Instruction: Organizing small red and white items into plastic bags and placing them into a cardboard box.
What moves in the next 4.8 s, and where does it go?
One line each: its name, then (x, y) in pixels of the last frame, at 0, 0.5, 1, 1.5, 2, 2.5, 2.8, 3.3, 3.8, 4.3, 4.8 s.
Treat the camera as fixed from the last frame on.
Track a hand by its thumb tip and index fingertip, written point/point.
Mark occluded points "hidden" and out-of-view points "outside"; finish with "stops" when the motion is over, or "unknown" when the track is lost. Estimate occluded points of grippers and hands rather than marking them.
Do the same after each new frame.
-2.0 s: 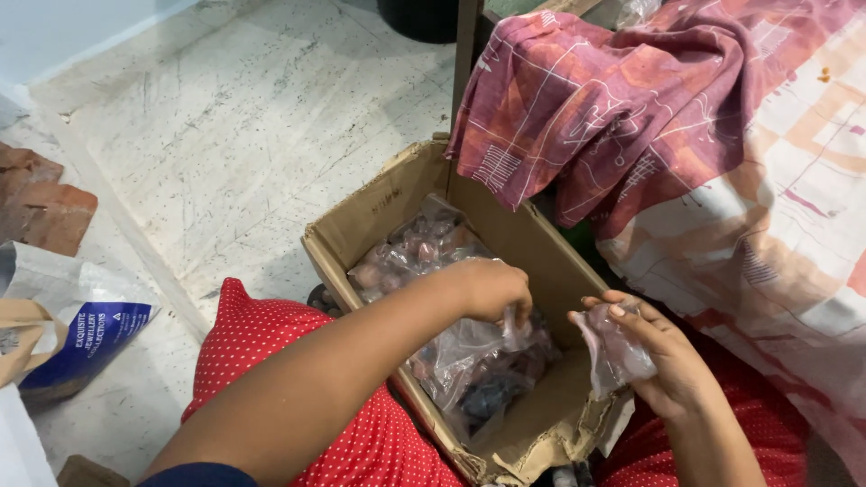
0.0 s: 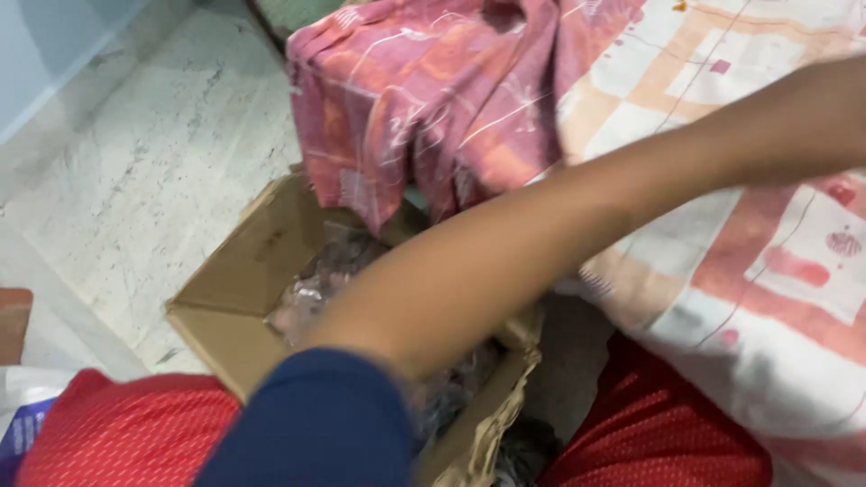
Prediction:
bunch of small clear bags of pink items: hidden hidden hidden outside (740, 80) (595, 148) (547, 167) (407, 188) (218, 233) (136, 248) (154, 239)
clear bag of white and pink items: hidden hidden hidden hidden hidden hidden hidden (459, 220) (407, 253) (384, 381) (304, 341)
clear zip bag of pink and white balls: hidden hidden hidden hidden hidden hidden hidden hidden (259, 259) (182, 270) (188, 262)

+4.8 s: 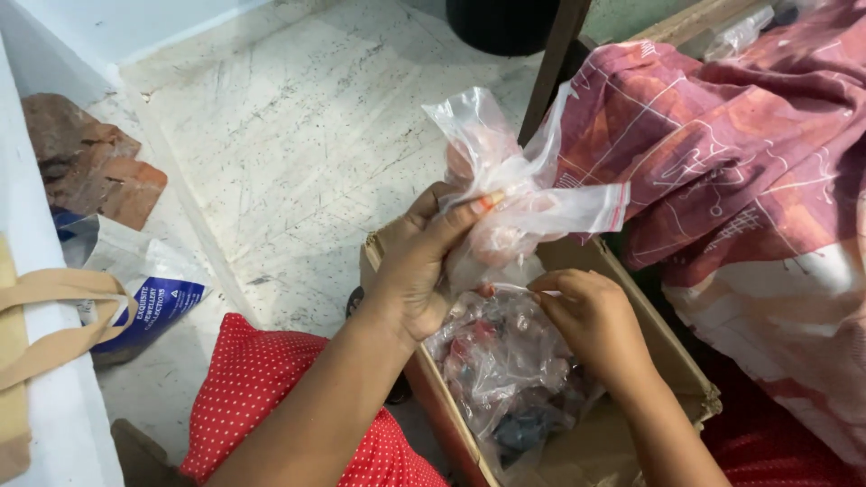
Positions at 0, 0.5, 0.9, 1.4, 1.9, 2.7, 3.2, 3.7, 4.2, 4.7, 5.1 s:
bunch of small clear bags of pink items: (507, 189) (573, 281) (601, 327) (590, 314) (596, 333) (565, 239) (576, 258) (581, 275) (578, 280) (570, 274) (568, 271)
small clear zip bag: hidden hidden hidden (648, 323) (635, 353) (553, 403) hidden hidden hidden hidden hidden
clear zip bag of pink and white balls: (534, 223) (593, 319) (608, 387) (604, 377) (594, 394) (590, 300) (590, 325) (581, 345) (579, 370) (590, 419) (564, 437)
left hand: (472, 206)/(473, 188) (550, 288)/(537, 266) (591, 349)/(582, 338) (592, 332)/(580, 324) (584, 348)/(573, 339) (559, 260)/(554, 251) (574, 281)/(563, 274) (577, 303)/(570, 293) (576, 307)/(569, 294) (566, 294)/(561, 284) (565, 291)/(557, 281)
right hand: (541, 306)/(541, 294) (669, 336)/(633, 283) (663, 360)/(632, 345) (663, 358)/(647, 352) (649, 362)/(665, 322) (596, 413)/(597, 400) (633, 360)/(662, 305) (639, 397)/(633, 375) (650, 432)/(647, 408) (634, 415)/(626, 395) (601, 426)/(584, 410)

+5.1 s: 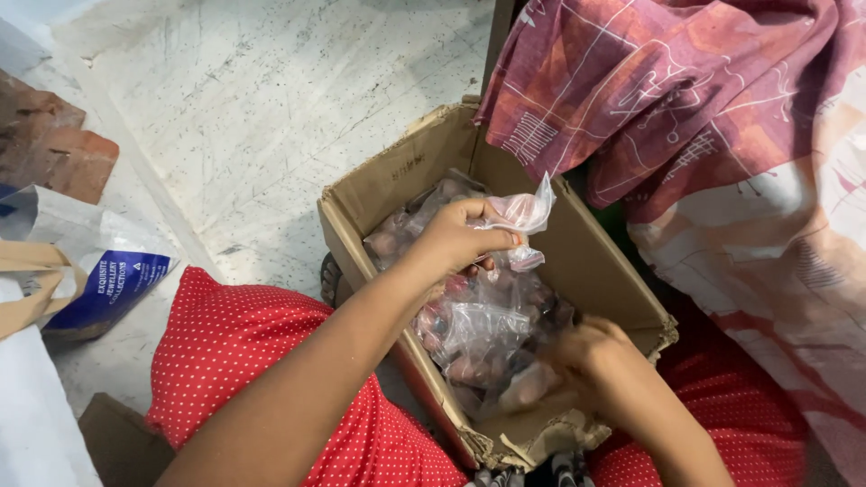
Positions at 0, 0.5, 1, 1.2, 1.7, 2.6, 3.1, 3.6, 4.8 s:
bunch of small clear bags of pink items: (521, 219) (541, 266) (533, 270) (531, 270) (500, 276) (504, 298) (494, 316) (485, 342) (479, 316)
clear zip bag of pink and white balls: (525, 386) (491, 363) (491, 363) (491, 363) (491, 363) (491, 363) hidden hidden hidden
small clear bag with red item: hidden (532, 311) (519, 306) (510, 297) (551, 324) (547, 321) hidden hidden (527, 332)
left hand: (518, 240)/(512, 231) (538, 288)/(530, 280) (537, 279)/(526, 278) (532, 277)/(517, 277) (500, 277)/(490, 262) (492, 292)/(499, 284) (489, 305)/(498, 293) (488, 335)/(482, 319) (467, 304)/(466, 300)
right hand: (560, 372)/(544, 359) (528, 333)/(545, 293) (534, 327)/(544, 319) (537, 332)/(547, 321) (577, 307)/(582, 297) (579, 326)/(577, 323) (511, 327)/(515, 284) (518, 324)/(520, 319) (488, 310)/(485, 309)

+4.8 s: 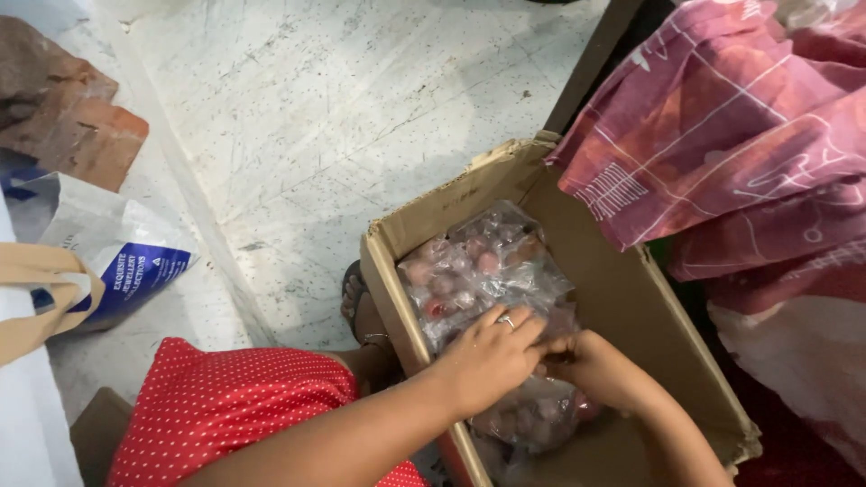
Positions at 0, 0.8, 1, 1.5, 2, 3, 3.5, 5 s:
bunch of small clear bags of pink items: (530, 379) (487, 335) (479, 317) (486, 325) (518, 331) (500, 313) (511, 316) (514, 314)
left hand: (523, 370)/(521, 362) (484, 316)/(488, 320) (468, 295)/(486, 291) (493, 301)/(499, 294) (524, 300)/(534, 284) (486, 296)/(501, 283) (501, 302)/(511, 288) (514, 307)/(512, 297)
right hand: (539, 367)/(534, 364) (559, 324)/(553, 310) (563, 313)/(559, 298) (575, 362)/(578, 353) (543, 286)/(540, 267) (526, 385)/(523, 366) (521, 415)/(516, 381) (541, 318)/(519, 315)

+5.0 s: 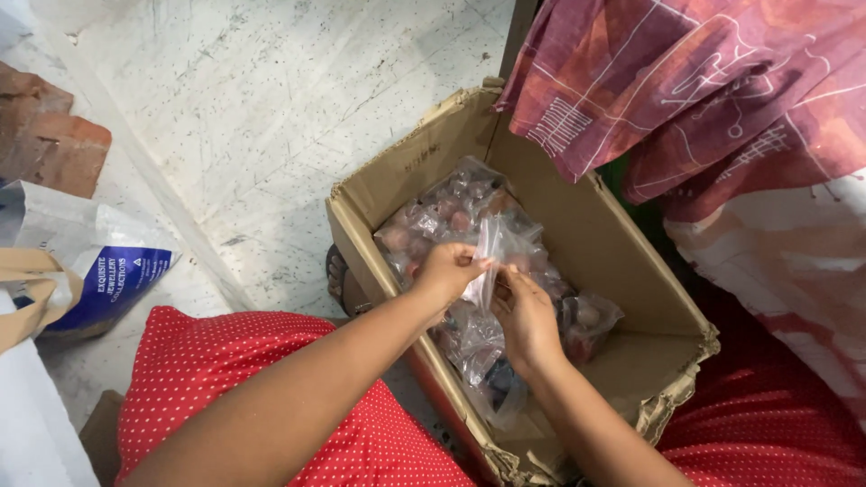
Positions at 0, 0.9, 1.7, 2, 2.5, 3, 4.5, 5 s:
bunch of small clear bags of pink items: (490, 271) (499, 261) (491, 263) (499, 264) (503, 264) (502, 263) (504, 253) (501, 256)
left hand: (491, 265)/(489, 257) (471, 246)/(473, 213) (479, 250)/(494, 239) (478, 254)/(496, 232) (476, 254)/(487, 231) (462, 259)/(489, 242) (467, 250)/(468, 218) (458, 265)/(484, 213)
right hand: (515, 269)/(494, 270) (477, 361)/(464, 355) (527, 256)/(529, 250) (504, 234)/(496, 241) (530, 248)/(505, 256) (510, 335)/(500, 323) (518, 327)/(518, 328) (514, 322)/(515, 321)

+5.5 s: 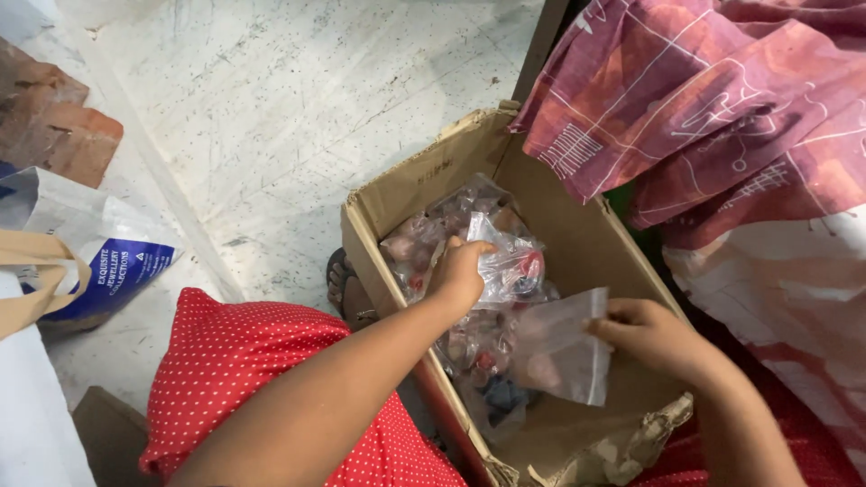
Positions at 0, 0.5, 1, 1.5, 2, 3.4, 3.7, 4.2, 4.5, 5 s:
bunch of small clear bags of pink items: (507, 268) (508, 267) (496, 263) (500, 266) (504, 265) (504, 341) (515, 351) (527, 357) (529, 353) (528, 382)
left hand: (465, 276)/(493, 250) (482, 281)/(499, 251) (488, 283)/(488, 240) (501, 297)/(483, 255) (494, 291)/(492, 262) (496, 373)/(508, 362) (500, 367)/(512, 356) (545, 334)/(533, 328) (523, 347)/(521, 344) (518, 390)/(520, 391)
right hand: (582, 325)/(582, 326) (511, 264)/(503, 281) (513, 276)/(500, 280) (524, 268)/(501, 289) (526, 270)/(507, 290) (551, 277)/(532, 256) (548, 241)/(556, 233) (553, 327)/(542, 328) (558, 315)/(558, 311) (504, 290)/(512, 243)

